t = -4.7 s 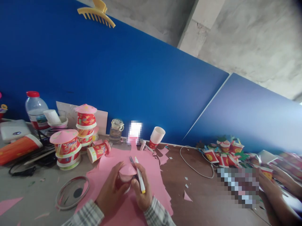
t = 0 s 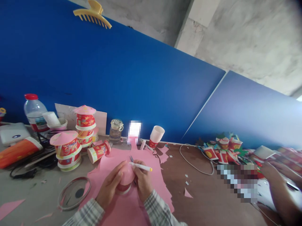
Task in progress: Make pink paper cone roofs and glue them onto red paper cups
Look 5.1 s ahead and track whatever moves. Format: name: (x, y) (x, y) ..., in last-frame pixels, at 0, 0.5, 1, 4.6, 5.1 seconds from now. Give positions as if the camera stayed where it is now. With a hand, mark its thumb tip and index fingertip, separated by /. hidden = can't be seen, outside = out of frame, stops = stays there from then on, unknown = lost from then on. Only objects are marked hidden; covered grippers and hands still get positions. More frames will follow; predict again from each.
white marker with yellow end: (142, 166) (146, 168) (152, 171) (142, 197) (143, 197)
left hand: (122, 174)/(124, 163) (129, 180)/(125, 164) (129, 180)/(125, 164) stops

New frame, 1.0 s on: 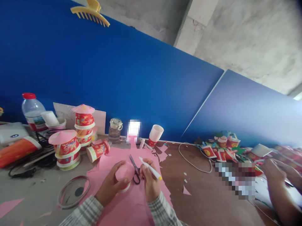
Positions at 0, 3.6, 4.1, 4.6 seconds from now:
white marker with yellow end: (151, 169) (141, 194) (142, 194) (143, 192)
right hand: (145, 163)/(143, 161) (134, 189)/(130, 183) (136, 188)/(131, 184) (136, 187)/(132, 180)

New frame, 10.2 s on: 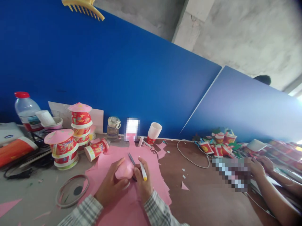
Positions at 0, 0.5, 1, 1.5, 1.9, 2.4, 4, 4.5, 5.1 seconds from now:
pink paper cone roof: (124, 170) (125, 166) (125, 171) (128, 171) (128, 170) (126, 170) hidden hidden (96, 162)
white marker with yellow end: (143, 169) (144, 173) (145, 173) (147, 169) (145, 168) (147, 170) (140, 171) (130, 167) (130, 167)
right hand: (136, 166)/(137, 159) (133, 170)/(137, 162) (133, 172)/(136, 162) (137, 168)/(139, 161) (136, 166)/(138, 161) (135, 169)/(136, 161) (130, 180)/(134, 162) (137, 175)/(140, 158) (138, 139)/(141, 140)

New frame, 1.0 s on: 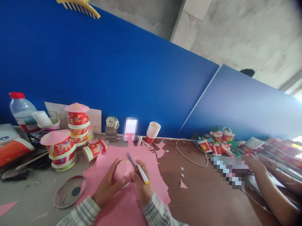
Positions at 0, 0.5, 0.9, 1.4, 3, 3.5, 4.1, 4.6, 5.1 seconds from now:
pink paper cone roof: (124, 171) (127, 170) (126, 169) (124, 170) hidden hidden (94, 162) (130, 193) (134, 198)
white marker with yellow end: (142, 173) (144, 169) (142, 168) (144, 169) (138, 171) (128, 167) stops
white glue stick: (139, 141) (139, 141) (139, 141) (139, 141) (139, 141) (139, 141) (138, 140) (154, 152) (149, 192)
right hand: (131, 172)/(135, 162) (135, 167)/(137, 160) (134, 166)/(136, 161) (133, 169)/(135, 161) (128, 180)/(133, 161) (135, 175)/(139, 158) (137, 139)/(139, 140) (151, 154)/(149, 153) (146, 198)/(143, 191)

